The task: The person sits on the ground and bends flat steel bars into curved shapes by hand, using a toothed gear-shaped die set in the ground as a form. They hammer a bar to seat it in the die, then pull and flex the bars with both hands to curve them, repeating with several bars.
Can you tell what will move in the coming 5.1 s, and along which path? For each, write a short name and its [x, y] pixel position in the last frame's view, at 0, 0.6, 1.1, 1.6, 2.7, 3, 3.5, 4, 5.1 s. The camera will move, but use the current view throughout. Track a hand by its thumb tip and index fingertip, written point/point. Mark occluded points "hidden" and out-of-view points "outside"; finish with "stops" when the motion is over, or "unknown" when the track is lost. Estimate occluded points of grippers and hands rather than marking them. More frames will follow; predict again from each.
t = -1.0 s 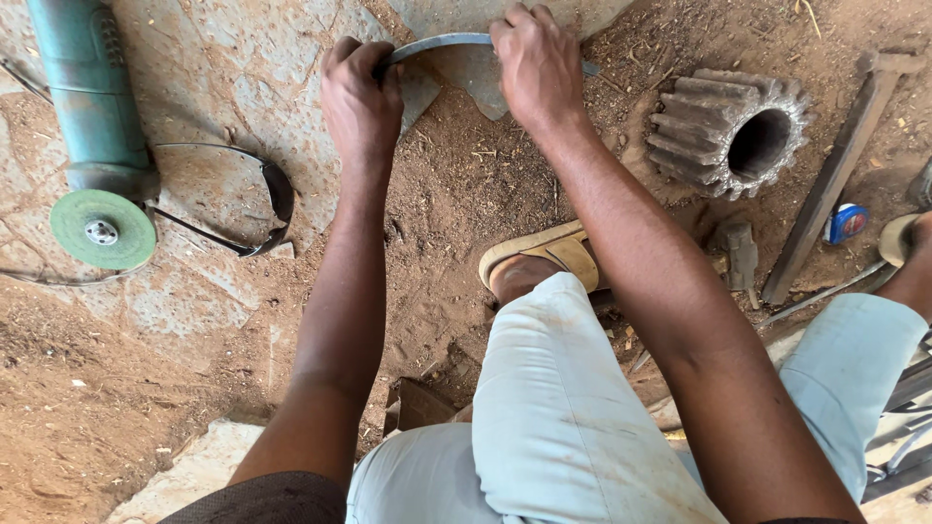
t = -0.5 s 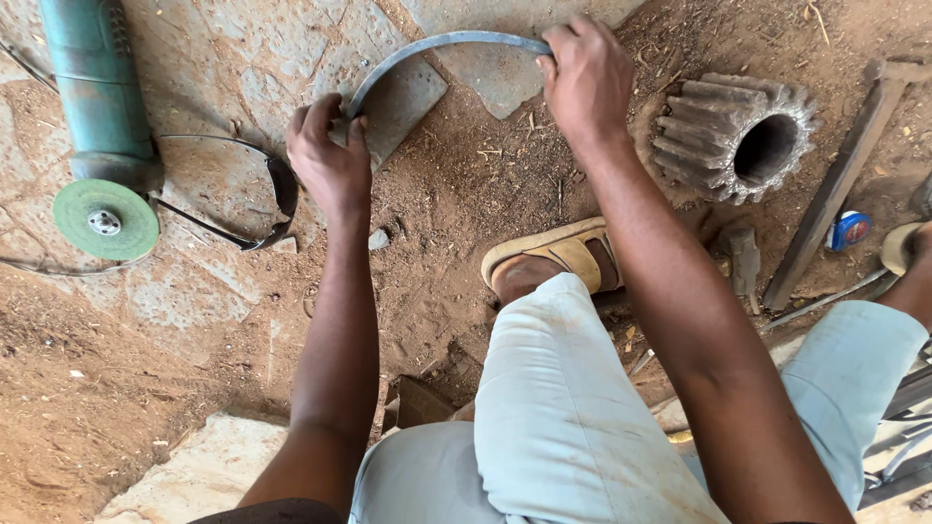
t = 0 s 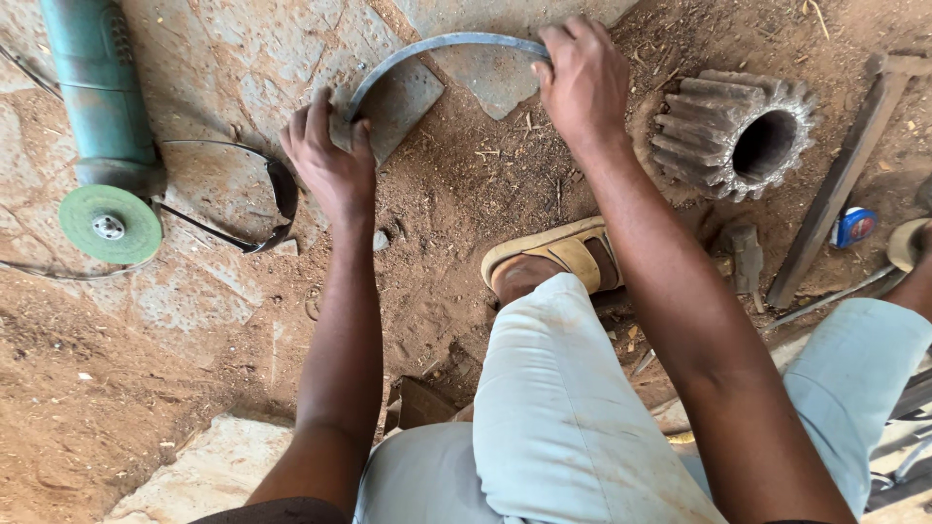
curved flat steel bar: [469, 38] [484, 24] [674, 52] [893, 83] stops
straight flat steel bar: hidden hidden hidden hidden [455, 45] [463, 38] [460, 4] stops
left hand: [363, 126]/[330, 95] [396, 120]/[367, 80] outside outside [504, 47]/[510, 54] [448, 50]/[434, 17] outside stops
right hand: [540, 58]/[552, 30] outside outside [774, 224]/[783, 218] [584, 36]/[572, 33] [581, 58]/[575, 42] [575, 65]/[576, 47] [571, 63]/[573, 50] [574, 68]/[583, 53]

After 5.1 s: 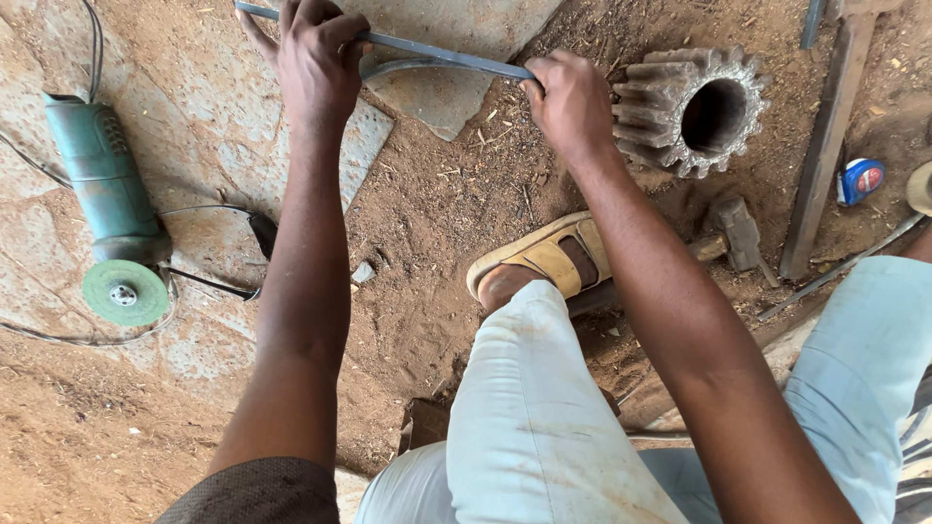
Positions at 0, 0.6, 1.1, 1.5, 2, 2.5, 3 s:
straight flat steel bar: [405, 45] [402, 40] [402, 40] [400, 40] [417, 81] [439, 119] [450, 143]
left hand: [367, 40]/[366, 30] [465, 69]/[472, 48] [470, 66]/[476, 53] [470, 62]/[475, 50] [486, 82]/[490, 67] [484, 114]/[500, 104] [494, 144]/[519, 96]
right hand: [524, 76]/[528, 60] [526, 70]/[527, 68] [524, 71]/[525, 68] [525, 67]/[526, 66] [555, 68]/[554, 62] [562, 110]/[559, 97] [579, 145]/[579, 134]

